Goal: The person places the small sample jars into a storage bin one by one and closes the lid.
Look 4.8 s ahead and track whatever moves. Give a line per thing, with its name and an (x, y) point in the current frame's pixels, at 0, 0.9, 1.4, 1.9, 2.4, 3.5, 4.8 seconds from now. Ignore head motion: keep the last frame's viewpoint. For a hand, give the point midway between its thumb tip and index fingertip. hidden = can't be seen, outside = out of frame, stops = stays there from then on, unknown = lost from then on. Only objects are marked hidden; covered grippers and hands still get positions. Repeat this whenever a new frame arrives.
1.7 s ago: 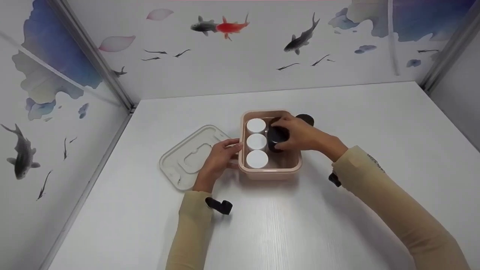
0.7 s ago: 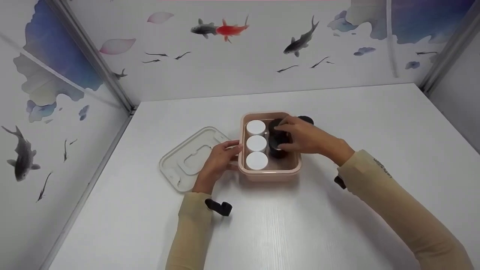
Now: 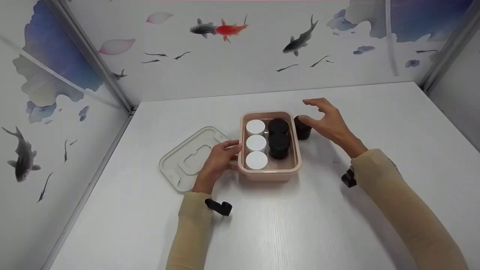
black sample jar: (302, 128) (303, 126) (304, 125) (310, 116) (307, 111) (290, 129) (280, 154)
right hand: (303, 111) (304, 121) (305, 123) (313, 111) (309, 107) (292, 126) (278, 155)

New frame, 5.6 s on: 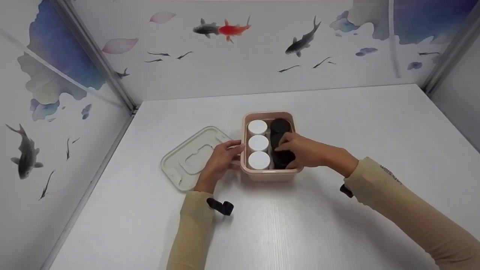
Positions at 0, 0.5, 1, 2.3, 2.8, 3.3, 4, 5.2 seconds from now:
white plastic bin lid: (198, 158) (198, 158) (198, 158) (202, 159) (202, 155) (194, 149) (221, 153) (232, 161)
left hand: (248, 144) (248, 144) (232, 145) (172, 163) (169, 154) (167, 147) (206, 156) (213, 157)
right hand: (283, 160) (284, 161) (277, 155) (224, 176) (222, 181) (217, 159) (223, 128) (244, 137)

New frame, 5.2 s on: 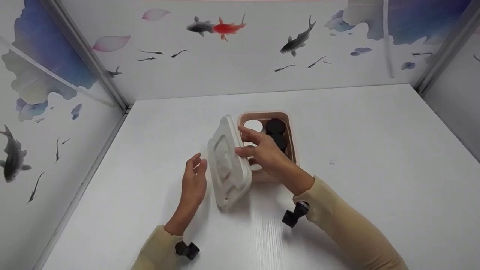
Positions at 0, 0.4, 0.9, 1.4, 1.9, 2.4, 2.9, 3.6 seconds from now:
white plastic bin lid: (227, 162) (233, 155) (254, 133) (262, 131) (266, 136) (266, 141) stops
left hand: (208, 158) (218, 160) (228, 130) (239, 123) (246, 129) (244, 134) stops
right hand: (239, 138) (254, 134) (282, 121) (293, 121) (298, 128) (295, 133) stops

